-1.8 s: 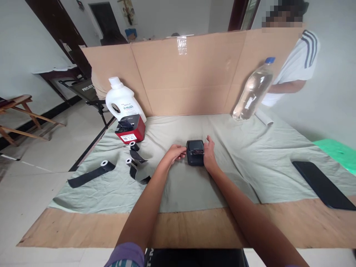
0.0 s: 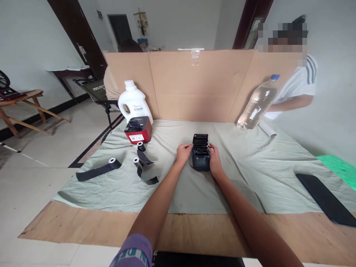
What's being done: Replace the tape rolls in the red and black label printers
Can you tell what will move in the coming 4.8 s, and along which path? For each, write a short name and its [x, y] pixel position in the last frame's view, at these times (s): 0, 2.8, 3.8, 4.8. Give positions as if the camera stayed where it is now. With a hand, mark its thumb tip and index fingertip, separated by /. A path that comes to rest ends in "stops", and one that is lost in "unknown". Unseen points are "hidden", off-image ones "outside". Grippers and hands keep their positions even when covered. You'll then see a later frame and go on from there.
black label printer: [201, 156] [193, 161] [200, 158] [200, 159]
black tape roll with white core: [139, 165] [186, 141] [198, 153] hidden
right hand: [212, 148]/[209, 144] [183, 142]/[186, 140] [202, 149]/[201, 147] [199, 152]/[202, 146]

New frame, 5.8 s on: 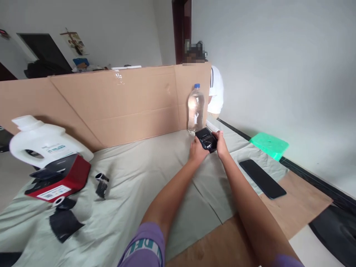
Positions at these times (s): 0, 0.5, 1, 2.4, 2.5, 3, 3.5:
red label printer: [60, 179] [60, 179] [60, 179] [34, 161] [54, 156] [150, 172] [151, 173]
left hand: [208, 148]/[200, 137] [210, 149]/[204, 139] [210, 170]/[200, 154] outside [10, 178]/[9, 160] [133, 191]/[127, 171] [135, 190]/[131, 172]
right hand: [220, 129]/[209, 132] [224, 132]/[214, 134] [222, 133]/[220, 131] unknown

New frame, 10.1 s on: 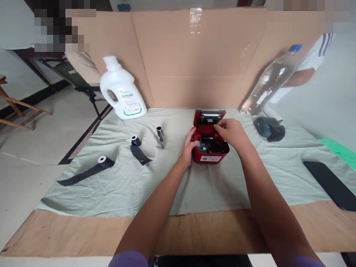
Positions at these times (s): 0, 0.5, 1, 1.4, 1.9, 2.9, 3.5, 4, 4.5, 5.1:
black tape roll with white core: [136, 141] [136, 141] [136, 141] [136, 141] [136, 141] [174, 132] [196, 122] [197, 123] [198, 120] [206, 124]
white roll with dark tape tail: hidden [206, 136] [124, 133] [116, 147] [119, 148] stops
right hand: [215, 127]/[213, 129] [207, 138]/[204, 139] [125, 135]/[119, 130] [119, 145]/[111, 146] [134, 137]/[127, 136] [186, 138]/[179, 127] [212, 125]/[208, 115] [214, 132]/[208, 119] [212, 126]/[203, 112] [222, 122]/[209, 119]

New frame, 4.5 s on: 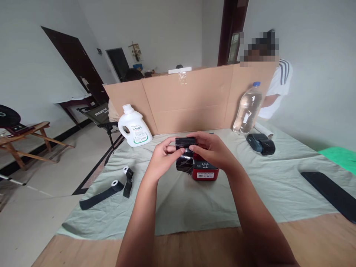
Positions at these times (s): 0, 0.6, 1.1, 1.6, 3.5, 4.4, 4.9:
red label printer: [205, 168] [205, 168] [205, 168] [205, 168] [205, 161] [141, 146] [143, 147]
black tape roll with white core: [185, 143] [192, 146] [201, 153] [203, 160] hidden hidden hidden
left hand: [186, 149]/[184, 140] [194, 148]/[190, 147] [206, 158]/[199, 152] [203, 169]/[203, 162] [197, 163]/[192, 153] [132, 146]/[135, 143] [138, 152]/[130, 147]
right hand: [190, 147]/[185, 138] [199, 143]/[192, 142] [205, 150]/[202, 150] [204, 155]/[202, 153] unknown

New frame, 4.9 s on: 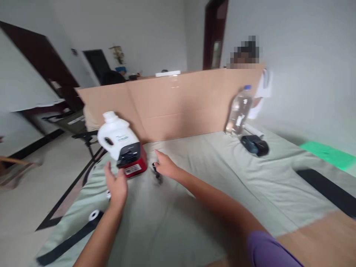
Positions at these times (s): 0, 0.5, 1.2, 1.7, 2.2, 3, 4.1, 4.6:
black label printer: [254, 145] [235, 153] [202, 167] [197, 175] [200, 177] stops
left hand: [126, 168]/[116, 162] [226, 237]/[230, 212] [230, 263]/[232, 227] [229, 265]/[231, 237] [187, 186]/[188, 172] [187, 184]/[191, 176] stops

